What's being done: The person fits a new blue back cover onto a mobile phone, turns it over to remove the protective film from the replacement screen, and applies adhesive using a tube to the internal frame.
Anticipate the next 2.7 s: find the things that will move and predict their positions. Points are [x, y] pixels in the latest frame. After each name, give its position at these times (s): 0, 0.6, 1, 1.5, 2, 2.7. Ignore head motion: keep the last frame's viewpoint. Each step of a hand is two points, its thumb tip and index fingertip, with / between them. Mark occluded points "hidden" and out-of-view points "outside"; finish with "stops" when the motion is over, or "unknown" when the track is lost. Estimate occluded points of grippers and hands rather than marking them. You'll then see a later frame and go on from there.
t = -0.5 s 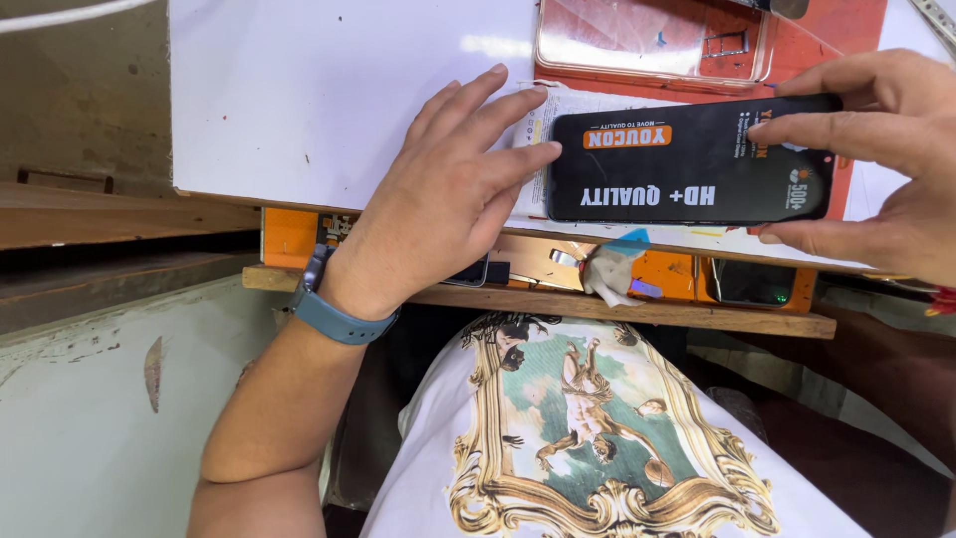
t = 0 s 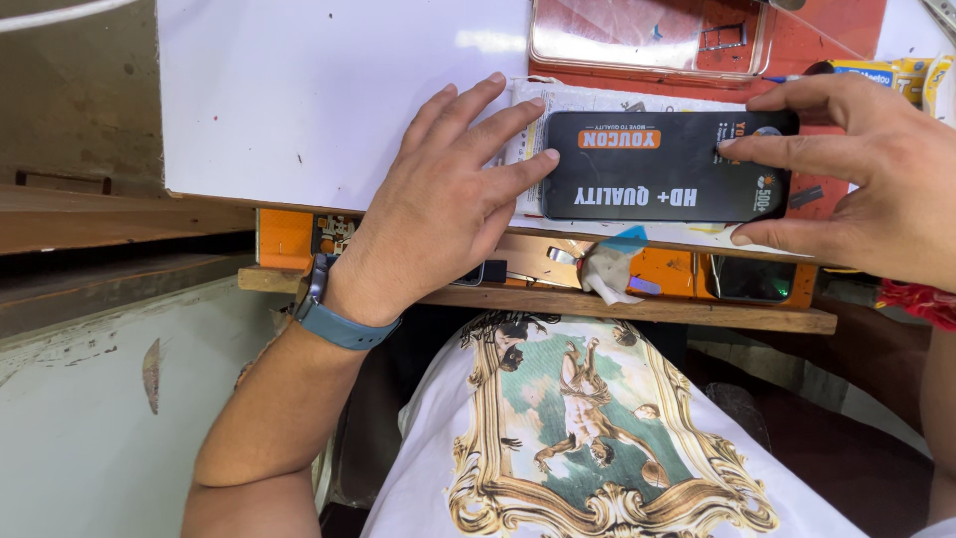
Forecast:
blue phone with printed black screen film: [668, 166] [656, 168] [654, 167] [652, 169] [681, 207] [684, 184]
left hand: [511, 195]/[552, 163] [513, 191]/[548, 165] [518, 197]/[548, 162] [570, 191]/[550, 162] [584, 204]/[547, 122] [573, 199]/[579, 160]
right hand: [736, 237]/[716, 136] [733, 244]/[719, 153] [722, 226]/[702, 151] [714, 210]/[720, 119] [720, 226]/[729, 174] [732, 197]/[740, 164]

